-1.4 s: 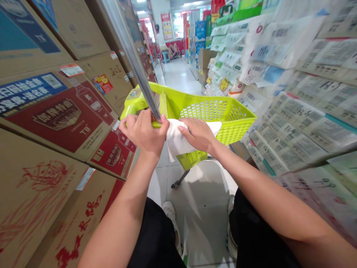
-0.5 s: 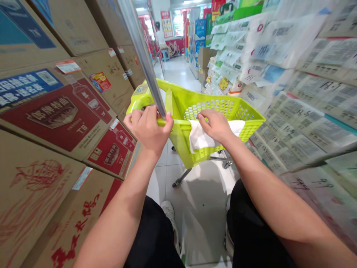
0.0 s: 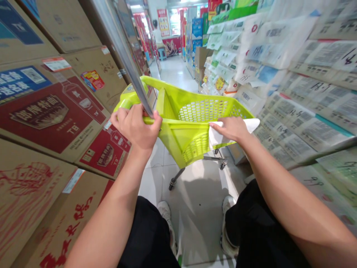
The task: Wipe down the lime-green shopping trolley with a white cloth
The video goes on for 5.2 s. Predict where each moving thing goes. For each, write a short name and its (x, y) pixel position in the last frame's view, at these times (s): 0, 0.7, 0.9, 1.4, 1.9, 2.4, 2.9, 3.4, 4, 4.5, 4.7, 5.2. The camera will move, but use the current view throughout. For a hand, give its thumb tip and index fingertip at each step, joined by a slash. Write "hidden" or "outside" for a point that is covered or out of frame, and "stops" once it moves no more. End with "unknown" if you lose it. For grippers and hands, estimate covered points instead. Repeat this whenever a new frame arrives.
white cloth: (229, 132) (214, 133) (224, 132) (200, 134) (225, 131) (207, 133) (222, 133) (215, 134) (214, 136) (225, 134) (228, 133) (194, 137)
left hand: (156, 114)/(149, 117) (155, 115)/(148, 116) (154, 114)/(148, 116) (164, 113)/(158, 117) (155, 112)/(151, 114) (162, 115)/(156, 117) (158, 114)/(153, 116) (159, 116)/(153, 119) (158, 115)/(153, 120) (148, 111)/(142, 115) (145, 111)/(137, 116) (160, 116)/(155, 119)
right hand: (210, 124)/(219, 126) (198, 126)/(207, 127) (208, 126)/(217, 127) (186, 124)/(195, 128) (207, 126)/(216, 127) (196, 124)/(202, 128) (212, 121)/(211, 119) (207, 119)/(209, 125) (199, 121)/(204, 129) (216, 119)/(219, 125) (228, 120)/(228, 124) (186, 120)/(188, 129)

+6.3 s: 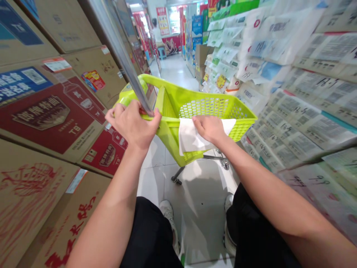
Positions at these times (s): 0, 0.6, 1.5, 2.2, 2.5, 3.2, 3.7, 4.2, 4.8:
lime-green shopping trolley: (189, 119) (190, 120) (193, 120) (187, 119) (189, 119) (183, 120) (183, 118) (187, 118) (181, 119)
white cloth: (200, 135) (201, 136) (206, 135) (231, 131) (199, 135) (217, 130) (213, 130) (201, 131) (221, 132)
left hand: (156, 111)/(147, 114) (154, 114)/(147, 118) (158, 113)/(152, 117) (153, 110)/(146, 114) (162, 115)/(156, 116) (158, 111)/(150, 115) (157, 112)/(149, 113) (163, 112)/(157, 114) (150, 113)/(143, 116)
right hand: (193, 119)/(197, 125) (191, 122)/(190, 115) (194, 118)/(199, 127) (226, 116)/(226, 119) (193, 119)/(193, 125) (211, 116)/(212, 122) (209, 115)/(213, 122) (195, 114)/(196, 118) (215, 117)/(221, 124)

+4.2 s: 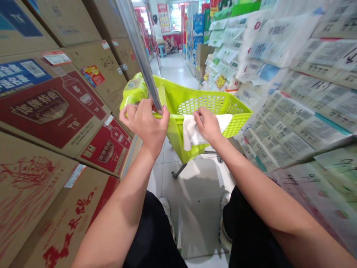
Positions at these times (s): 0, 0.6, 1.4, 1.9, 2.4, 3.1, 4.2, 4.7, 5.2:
lime-green shopping trolley: (187, 115) (182, 117) (180, 115) (173, 114) (171, 114) (175, 111) (179, 112) (185, 115) (183, 115)
white cloth: (201, 130) (220, 131) (215, 131) (197, 140) (180, 153) (185, 154) (183, 158) (190, 162) (186, 160)
left hand: (165, 109)/(159, 111) (151, 110)/(145, 113) (142, 102)/(127, 98) (174, 120)/(150, 114) (152, 118)/(141, 105) (163, 124)/(157, 115) (161, 122)/(158, 111) (166, 127)/(165, 115) (160, 123)/(160, 110)
right hand: (196, 112)/(196, 116) (214, 116)/(220, 123) (212, 124)/(216, 125) (199, 139)/(196, 127) (186, 158)/(189, 153) (171, 158)/(177, 154) (170, 158)/(176, 154) (172, 163)/(178, 161) (180, 160)/(185, 158)

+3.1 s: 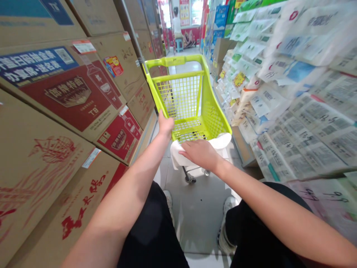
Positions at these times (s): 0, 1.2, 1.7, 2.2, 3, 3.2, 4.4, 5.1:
lime-green shopping trolley: (189, 106) (193, 108) (199, 111) (197, 112) (196, 110) (197, 111) (196, 103) (200, 106)
white cloth: (195, 151) (192, 155) (199, 160) (195, 157) (195, 156) (202, 158) (189, 146) (184, 151)
left hand: (176, 118)/(170, 108) (174, 116)/(172, 105) (179, 122)/(179, 110) (172, 117)/(173, 104) (173, 117)/(173, 104) (173, 118)/(173, 105) (187, 132)/(184, 131) (182, 158)/(179, 154)
right hand: (181, 153)/(187, 150) (179, 153)/(185, 150) (181, 159)/(186, 157) (190, 156)/(194, 155) (188, 154)/(194, 154) (193, 153)/(201, 154) (200, 142)/(198, 128) (194, 134)/(195, 136)

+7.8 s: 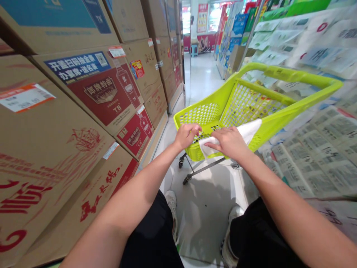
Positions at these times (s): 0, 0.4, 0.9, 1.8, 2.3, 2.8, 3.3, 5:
lime-green shopping trolley: (237, 115) (245, 114) (246, 116) (241, 118) (233, 118) (241, 116) (242, 119) (242, 114)
white cloth: (231, 138) (229, 140) (242, 136) (250, 131) (294, 124) (241, 133) (263, 131) (213, 145)
left hand: (198, 125)/(201, 133) (206, 130)/(200, 138) (207, 128)/(200, 136) (207, 123)/(197, 130) (194, 121)/(189, 127) (203, 124)/(198, 130) (205, 124)/(200, 129) (192, 129)/(191, 122)
right hand: (205, 145)/(212, 140) (200, 145)/(205, 141) (213, 140)/(218, 137) (216, 131)/(224, 131) (256, 117)/(260, 120) (216, 128)/(219, 130) (227, 128)/(233, 126) (188, 143)/(195, 140)

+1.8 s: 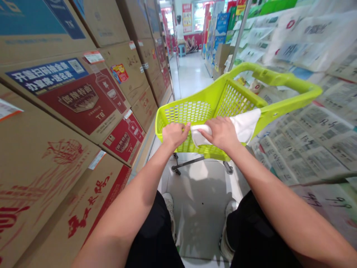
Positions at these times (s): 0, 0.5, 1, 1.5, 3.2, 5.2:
white cloth: (231, 128) (268, 118) (223, 131) (243, 127) (198, 145) (209, 136)
left hand: (191, 123)/(183, 131) (179, 122)/(176, 128) (187, 125)/(184, 130) (190, 124)/(186, 129) (179, 130)/(177, 123) (174, 124)/(171, 120)
right hand: (199, 131)/(208, 130) (235, 114)/(240, 116) (199, 128)/(204, 130) (210, 127)/(216, 124) (173, 145)/(181, 141) (189, 141)/(190, 133)

